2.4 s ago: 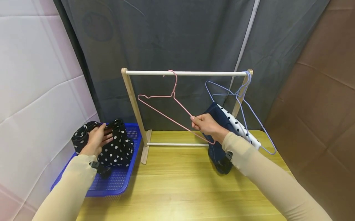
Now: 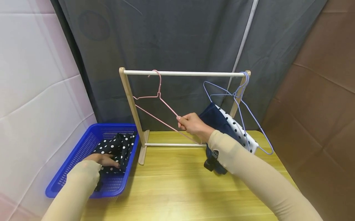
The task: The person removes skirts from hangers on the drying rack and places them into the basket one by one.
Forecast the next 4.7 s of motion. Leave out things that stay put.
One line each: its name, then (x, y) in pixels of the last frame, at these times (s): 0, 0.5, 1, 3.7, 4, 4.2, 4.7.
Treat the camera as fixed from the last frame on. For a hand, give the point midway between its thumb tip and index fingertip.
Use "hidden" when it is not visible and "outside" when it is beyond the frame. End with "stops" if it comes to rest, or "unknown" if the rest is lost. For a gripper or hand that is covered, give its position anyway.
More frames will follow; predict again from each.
pink hanger: (160, 106) (152, 106) (146, 107) (141, 113) stops
right hand: (171, 123) (161, 124) (151, 126) (160, 129) (165, 130) (167, 131) (174, 135)

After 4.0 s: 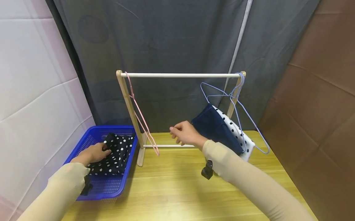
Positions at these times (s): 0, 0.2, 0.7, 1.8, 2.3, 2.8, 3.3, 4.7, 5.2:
right hand: (163, 131) (164, 133) (172, 136) (186, 146) (196, 146) (203, 147) (218, 141) (230, 132) (225, 134)

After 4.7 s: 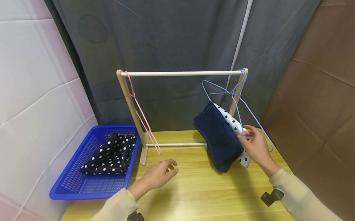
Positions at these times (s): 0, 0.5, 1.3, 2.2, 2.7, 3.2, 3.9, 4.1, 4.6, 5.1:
light blue hanger: (230, 101) (228, 102) (227, 102) (223, 102) (221, 102) (218, 102) (215, 102) (214, 103) (211, 103) (208, 103)
dark blue denim skirt: (217, 136) (216, 136) (215, 136) (213, 137) (212, 138) (211, 139) (209, 139) (209, 139) (207, 140) (204, 141)
left hand: (171, 167) (172, 167) (173, 166) (171, 155) (173, 151) (172, 151) (172, 151) (173, 151) stops
right hand: (233, 130) (227, 132) (226, 132) (222, 133) (220, 133) (217, 133) (213, 133) (212, 133) (210, 134) (207, 134)

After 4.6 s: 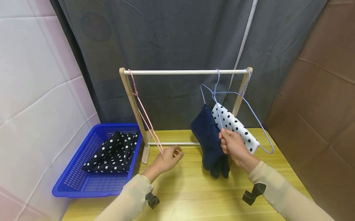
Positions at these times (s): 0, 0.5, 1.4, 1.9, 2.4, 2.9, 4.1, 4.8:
light blue hanger: (214, 103) (211, 102) (202, 103) (197, 103) (192, 104) stops
dark blue denim skirt: (210, 140) (207, 140) (200, 141) (195, 141) (192, 141) (192, 142) (188, 143) (185, 143)
left hand: (176, 151) (176, 152) (179, 155) (180, 156) (184, 158) (185, 160) (174, 160) (166, 154)
right hand: (213, 133) (210, 134) (202, 134) (196, 134) (192, 134) (193, 134) stops

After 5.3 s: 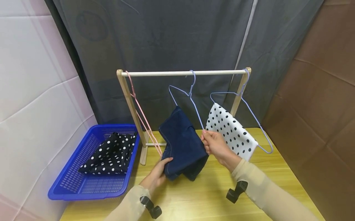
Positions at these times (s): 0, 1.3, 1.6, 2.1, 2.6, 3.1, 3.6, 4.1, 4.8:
left hand: (164, 154) (158, 155) (158, 155) (157, 155) (154, 151) (153, 150) (144, 143) (154, 155) (163, 155)

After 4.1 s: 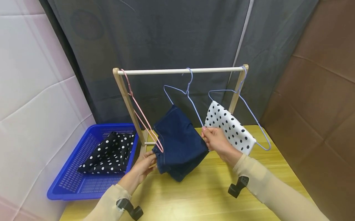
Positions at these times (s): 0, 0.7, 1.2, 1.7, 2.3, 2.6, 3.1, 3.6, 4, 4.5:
left hand: (153, 154) (162, 154) (153, 153) (155, 149) (157, 150) (161, 151) (159, 153) (158, 146) (160, 146) (161, 149)
right hand: (194, 132) (195, 133) (195, 132) (197, 132) (198, 132) (196, 132) (196, 132) (197, 131) (199, 129) (201, 126)

